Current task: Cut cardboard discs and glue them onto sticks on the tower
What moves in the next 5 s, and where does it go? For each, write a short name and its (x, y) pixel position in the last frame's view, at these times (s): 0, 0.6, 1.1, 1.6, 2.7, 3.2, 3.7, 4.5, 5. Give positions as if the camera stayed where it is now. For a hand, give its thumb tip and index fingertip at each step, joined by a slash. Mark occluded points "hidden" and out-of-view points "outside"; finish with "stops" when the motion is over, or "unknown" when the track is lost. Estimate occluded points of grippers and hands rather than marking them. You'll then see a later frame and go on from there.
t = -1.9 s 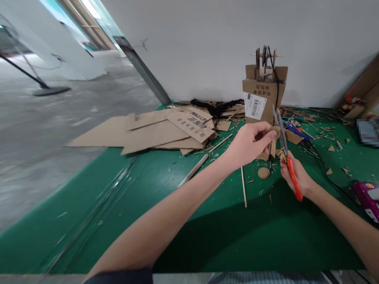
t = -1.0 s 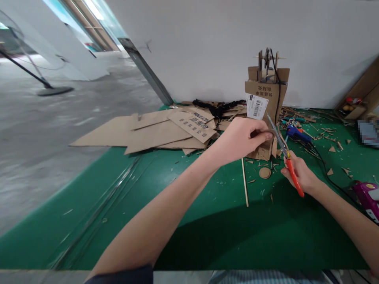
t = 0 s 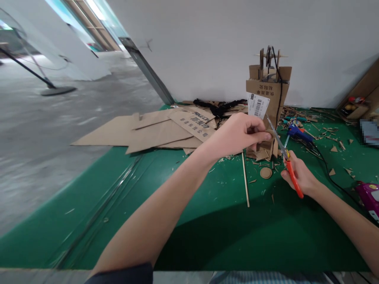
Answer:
red and yellow handled scissors: (286, 159) (287, 158) (286, 157) (299, 146) (289, 153) hidden hidden hidden (290, 153)
small cardboard disc: (269, 135) (265, 135) (262, 136) (269, 127) (273, 126) (275, 127) stops
left hand: (270, 137)/(262, 144) (266, 137)/(261, 143) (263, 140)/(260, 143) (271, 127)/(271, 125) (273, 125)/(265, 125) (277, 128)/(270, 131) (277, 129)/(271, 134) (276, 130)/(272, 132) (277, 132)/(272, 134)
right hand: (277, 171)/(285, 165) (279, 169)/(289, 165) (278, 170)/(290, 164) (290, 153)/(286, 158) (279, 164)/(281, 161) unknown

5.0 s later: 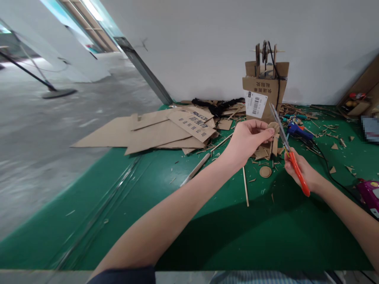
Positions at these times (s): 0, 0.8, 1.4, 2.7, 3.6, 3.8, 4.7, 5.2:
small cardboard disc: (274, 128) (271, 129) (269, 128) (267, 130) (266, 130) (266, 129) (263, 131) (268, 127)
left hand: (276, 130)/(271, 132) (274, 131)/(269, 133) (270, 130)/(268, 131) (269, 132)/(266, 131) (270, 130)/(265, 129) (269, 130)/(262, 125) (265, 135)/(252, 117) (268, 124)/(256, 117)

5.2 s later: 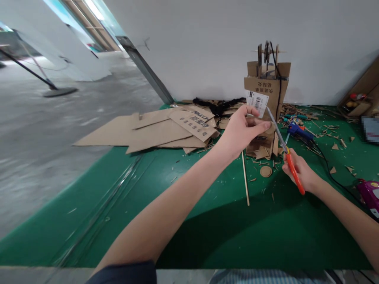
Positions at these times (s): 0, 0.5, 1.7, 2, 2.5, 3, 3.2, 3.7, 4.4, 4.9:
red and yellow handled scissors: (287, 153) (285, 154) (301, 144) (306, 141) (304, 143) (303, 144) stops
small cardboard disc: (269, 127) (265, 128) (262, 124) (267, 123) (270, 159) (268, 169) stops
left hand: (270, 124)/(257, 117) (266, 128)/(254, 117) (262, 121)/(265, 115) (268, 129)/(271, 118) (271, 163)/(274, 161) (268, 170)/(269, 171) (267, 172)/(269, 168) (265, 163)/(270, 157) (259, 157)/(263, 154) (268, 152)/(273, 150)

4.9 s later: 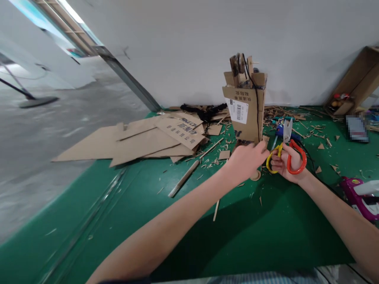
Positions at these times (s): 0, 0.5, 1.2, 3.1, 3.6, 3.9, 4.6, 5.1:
red and yellow handled scissors: (287, 148) (287, 147) (292, 147) (271, 155) (273, 156) (276, 152) (268, 157) (269, 158)
long cardboard strip: (265, 143) (268, 139) (271, 142) (266, 118) (216, 222) stops
left hand: (254, 157)/(260, 154) (258, 146)/(267, 140) (259, 151)/(257, 143) (247, 132)/(242, 138) (247, 131)/(241, 137) (244, 130)/(237, 132) (256, 138)/(247, 145) (257, 139)/(252, 144)
right hand: (280, 143)/(277, 152) (281, 143)/(278, 153) (275, 149)/(278, 151) (262, 168)/(266, 165) (265, 163)/(275, 171) (267, 163)/(268, 168) (259, 171)/(263, 170) (259, 170)/(266, 169)

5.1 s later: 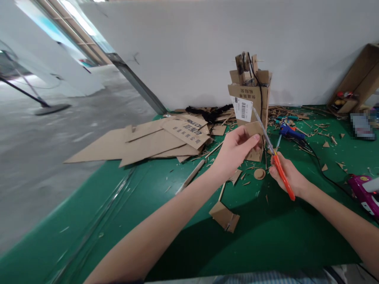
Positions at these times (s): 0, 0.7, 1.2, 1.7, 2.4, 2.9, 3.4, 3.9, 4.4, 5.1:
red and yellow handled scissors: (274, 155) (273, 157) (274, 156) (275, 156) (274, 156) (277, 151) (276, 152) (278, 147) (274, 153) (274, 154)
small angular cardboard piece: (254, 130) (254, 132) (254, 133) (256, 136) (254, 137) (247, 130) (242, 126) (246, 128) (251, 126) (257, 133)
left hand: (263, 135)/(258, 140) (259, 131)/(258, 144) (260, 131)/(255, 147) (260, 137)/(256, 149) (255, 137)/(250, 149) (252, 130)/(252, 137) (250, 128)/(246, 131) (252, 126)/(251, 131) (254, 128)/(246, 128) (261, 134)/(249, 137)

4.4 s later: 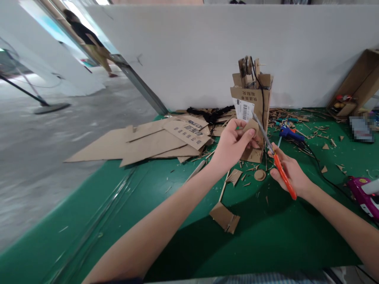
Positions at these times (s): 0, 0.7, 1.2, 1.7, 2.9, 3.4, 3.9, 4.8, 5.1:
red and yellow handled scissors: (275, 155) (275, 156) (275, 156) (276, 158) (290, 146) (295, 141) (294, 152) (300, 154) (300, 154)
small angular cardboard piece: (252, 128) (258, 134) (259, 137) (259, 138) (264, 156) (254, 157) hidden hidden hidden
left hand: (255, 130)/(247, 130) (262, 136)/(250, 138) (265, 138)/(254, 141) (264, 140)/(252, 141) (265, 158)/(262, 156) (248, 168)/(251, 169) (260, 177)/(259, 171) (258, 178)/(262, 175) (264, 183)/(264, 176)
right hand: (267, 170)/(266, 147) (269, 170)/(270, 142) (268, 171)/(270, 145) (268, 171)/(269, 147) (283, 156)/(285, 143) (289, 145)/(294, 139) (297, 157)/(298, 147) (275, 171)/(269, 174) (290, 152)/(289, 148)

